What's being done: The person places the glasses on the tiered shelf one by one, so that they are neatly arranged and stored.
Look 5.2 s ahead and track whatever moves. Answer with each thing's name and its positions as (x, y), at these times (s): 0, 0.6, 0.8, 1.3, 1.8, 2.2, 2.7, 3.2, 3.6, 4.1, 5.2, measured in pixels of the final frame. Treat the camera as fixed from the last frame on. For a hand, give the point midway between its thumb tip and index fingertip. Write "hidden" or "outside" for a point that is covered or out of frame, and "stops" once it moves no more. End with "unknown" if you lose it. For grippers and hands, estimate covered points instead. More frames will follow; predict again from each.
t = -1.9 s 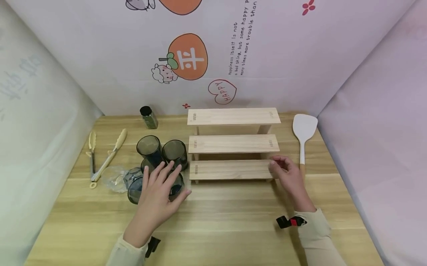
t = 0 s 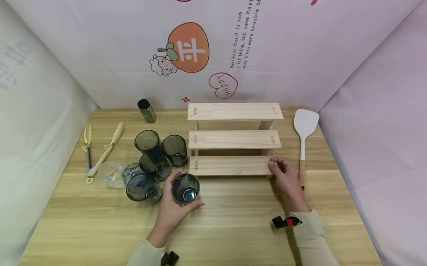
tall blue-gray glass: (186, 190) (187, 189) (189, 190) (209, 173) (255, 109) (276, 90) (280, 92) stops
left hand: (194, 186) (198, 185) (201, 186) (223, 169) (272, 99) (295, 76) (298, 78) (254, 112) (175, 169) (156, 180) (157, 186)

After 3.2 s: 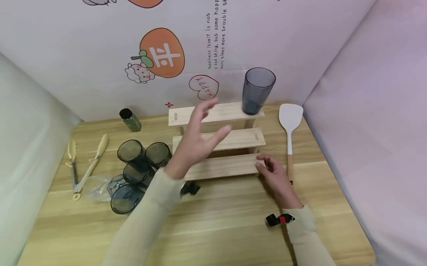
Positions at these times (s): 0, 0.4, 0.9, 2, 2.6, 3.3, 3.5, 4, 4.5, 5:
tall blue-gray glass: (127, 199) (127, 199) (128, 197) (134, 200) (137, 200) (138, 201) (138, 201) (144, 201) (170, 144) (218, 92)
left hand: (227, 113) (155, 177) (137, 189) (140, 195) (142, 196) (145, 197) (146, 196) (152, 195) (180, 139) (228, 82)

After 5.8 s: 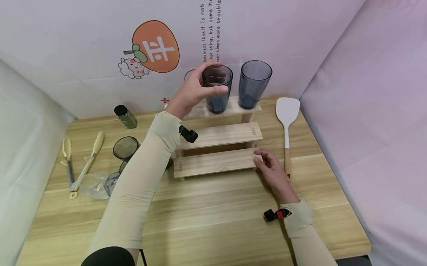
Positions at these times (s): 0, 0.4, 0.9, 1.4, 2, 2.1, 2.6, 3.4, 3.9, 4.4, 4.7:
tall blue-gray glass: (122, 174) (122, 174) (128, 174) (132, 175) (138, 177) (141, 180) (147, 182) (149, 184) (150, 156) (171, 99) (177, 92)
left hand: (228, 76) (211, 75) (161, 143) (138, 168) (144, 171) (148, 174) (157, 177) (158, 178) (162, 149) (180, 87) (185, 79)

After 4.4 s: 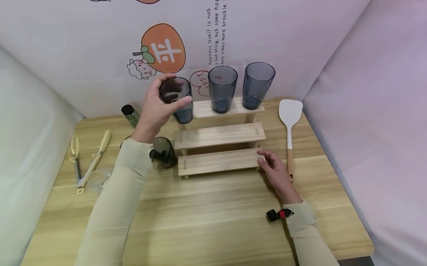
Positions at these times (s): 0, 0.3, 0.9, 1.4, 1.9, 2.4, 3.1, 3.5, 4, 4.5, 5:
tall blue-gray glass: (178, 99) (184, 92) stops
medium smoky gray glass: (164, 152) (164, 152) (164, 152) (163, 151) (164, 164) (162, 166) (162, 167) (162, 168) (175, 151) (238, 123) (255, 119)
left hand: (186, 88) (192, 80) (180, 88) (168, 142) (170, 157) (169, 161) (169, 162) (170, 162) (186, 145) (249, 113) (268, 110)

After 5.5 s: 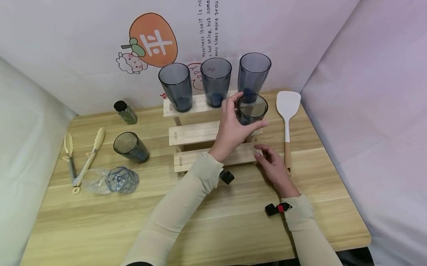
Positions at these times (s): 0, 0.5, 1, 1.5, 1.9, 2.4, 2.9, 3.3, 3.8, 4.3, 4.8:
medium smoky gray glass: (131, 147) (131, 147) (131, 147) (132, 148) (143, 156) (145, 159) (145, 159) (145, 153) (173, 126) (182, 121) (182, 120)
left hand: (259, 106) (244, 113) (146, 138) (134, 137) (145, 147) (149, 150) (150, 151) (151, 145) (179, 117) (188, 110) (163, 141)

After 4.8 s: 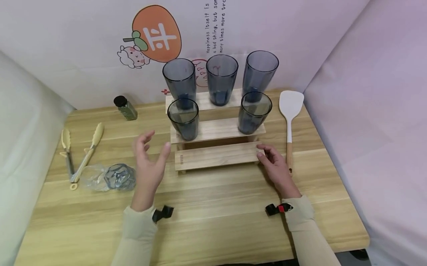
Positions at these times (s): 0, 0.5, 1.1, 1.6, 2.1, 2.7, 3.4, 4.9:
short faceted blue glass: (120, 177) (120, 177) (120, 176) (132, 175) (136, 172) (137, 171) (169, 158) (249, 148)
left hand: (165, 139) (131, 173) (136, 172) (141, 168) (142, 165) (146, 165) (180, 152) (259, 147)

